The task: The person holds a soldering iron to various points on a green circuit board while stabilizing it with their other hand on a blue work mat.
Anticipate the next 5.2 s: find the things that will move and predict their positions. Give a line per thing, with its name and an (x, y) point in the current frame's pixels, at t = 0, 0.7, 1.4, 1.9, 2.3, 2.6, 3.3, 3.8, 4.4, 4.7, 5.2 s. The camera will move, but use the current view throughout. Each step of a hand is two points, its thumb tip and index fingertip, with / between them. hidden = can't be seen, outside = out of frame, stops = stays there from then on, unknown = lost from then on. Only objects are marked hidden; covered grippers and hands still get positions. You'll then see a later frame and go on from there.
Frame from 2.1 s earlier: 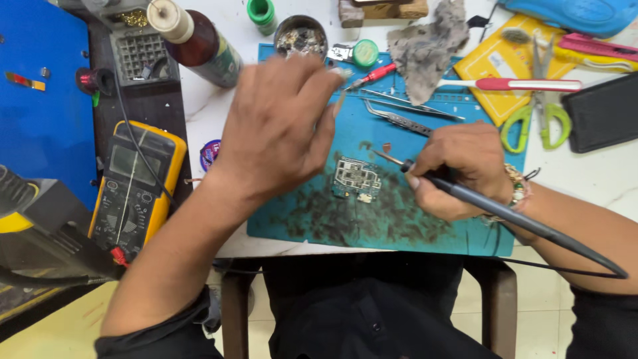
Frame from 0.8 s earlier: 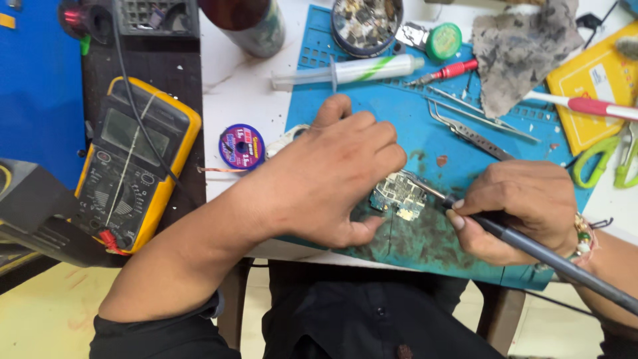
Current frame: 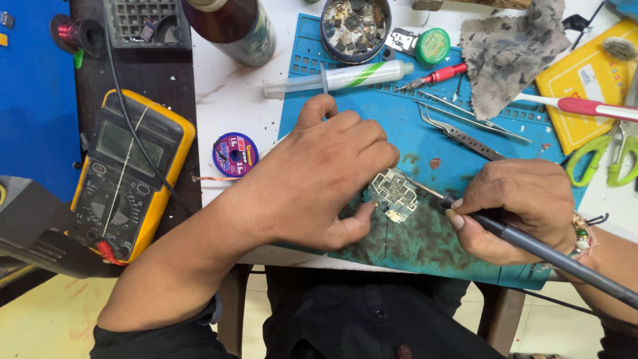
grey soldering iron: (540, 249) (535, 245) (529, 245) (526, 245) (527, 246) (525, 245) (533, 248) (534, 247) (527, 248) (523, 245) (519, 245)
left hand: (366, 213)/(380, 167) (377, 230)/(367, 174) (380, 225)/(377, 165) (381, 224)/(376, 167) (383, 225)/(377, 166) (383, 225)/(377, 166) (374, 232)/(380, 165) (377, 228)/(373, 168) (374, 222)/(373, 180) stops
right hand: (455, 211)/(466, 206) (452, 208)/(463, 203) (449, 211)/(457, 205) (448, 212)/(454, 205) (448, 213)/(455, 206) (448, 214)/(456, 206) (453, 214)/(461, 207) (453, 212)/(460, 205) (447, 217)/(454, 208) (443, 216)/(451, 209) (439, 219)/(445, 206)

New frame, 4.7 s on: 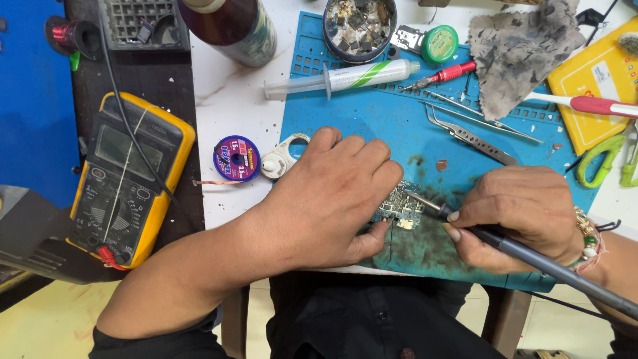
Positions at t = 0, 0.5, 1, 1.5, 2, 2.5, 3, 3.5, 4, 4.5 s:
grey soldering iron: (537, 259) (532, 258) (532, 256) (532, 258) (530, 256) (530, 256) (531, 258) (531, 257) (531, 258) (622, 241)
left hand: (381, 229)/(378, 187) (384, 229)/(381, 186) (383, 229)/(380, 188) (384, 229)/(381, 187) (383, 230)/(379, 188) (386, 229)/(380, 188) (384, 230)/(381, 187) (385, 230)/(382, 188) (385, 229)/(382, 187) (377, 225)/(409, 162)
right hand: (453, 225)/(461, 218) (448, 228)/(454, 215) (447, 225)/(454, 214) (448, 223)/(453, 214) (446, 225)/(453, 214) (447, 226)/(454, 213) (446, 226)/(452, 214) (447, 226)/(453, 214) (449, 225)/(454, 215) (540, 191)/(577, 162)

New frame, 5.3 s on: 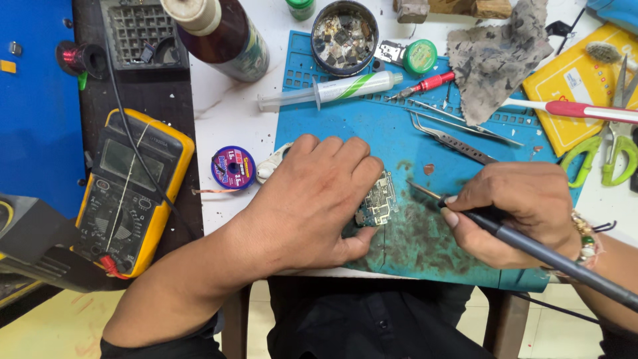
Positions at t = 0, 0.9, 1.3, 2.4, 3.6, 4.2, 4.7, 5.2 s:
grey soldering iron: (543, 253) (531, 243) (528, 239) (534, 235) (519, 244) stops
small green circuit board: (375, 199) (377, 190) (377, 189) (383, 196) (390, 201) stops
left hand: (368, 235)/(368, 179) (353, 226)/(371, 167) (348, 223)/(373, 165) (374, 229)/(380, 155) (365, 235)/(368, 184) stops
right hand: (449, 209)/(457, 200) (451, 218)/(462, 208) (450, 218)/(459, 207) (452, 209)/(465, 196) (438, 219)/(447, 207) stops

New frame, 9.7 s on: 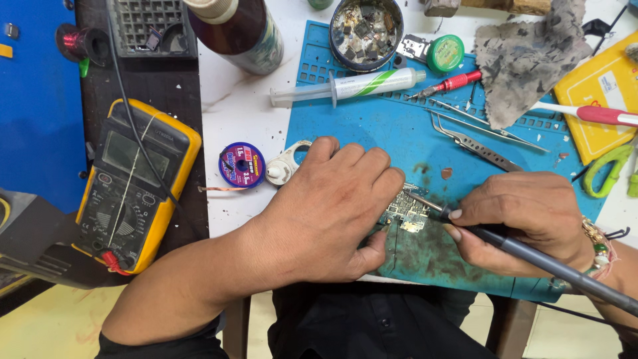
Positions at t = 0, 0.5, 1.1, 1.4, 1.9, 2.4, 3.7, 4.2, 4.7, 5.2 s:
grey soldering iron: (539, 259) (539, 257) (539, 258) (539, 259) (539, 259) (549, 267) (554, 271) (553, 268) (548, 266) (544, 263)
right hand: (455, 229)/(461, 216) (454, 230)/(462, 215) (454, 229)/(461, 215) (454, 228)/(460, 215) (454, 228)/(462, 215) (454, 230)/(466, 218) (460, 232)/(473, 224) (457, 230)/(469, 218) (454, 230)/(464, 218) (453, 229)/(462, 216)

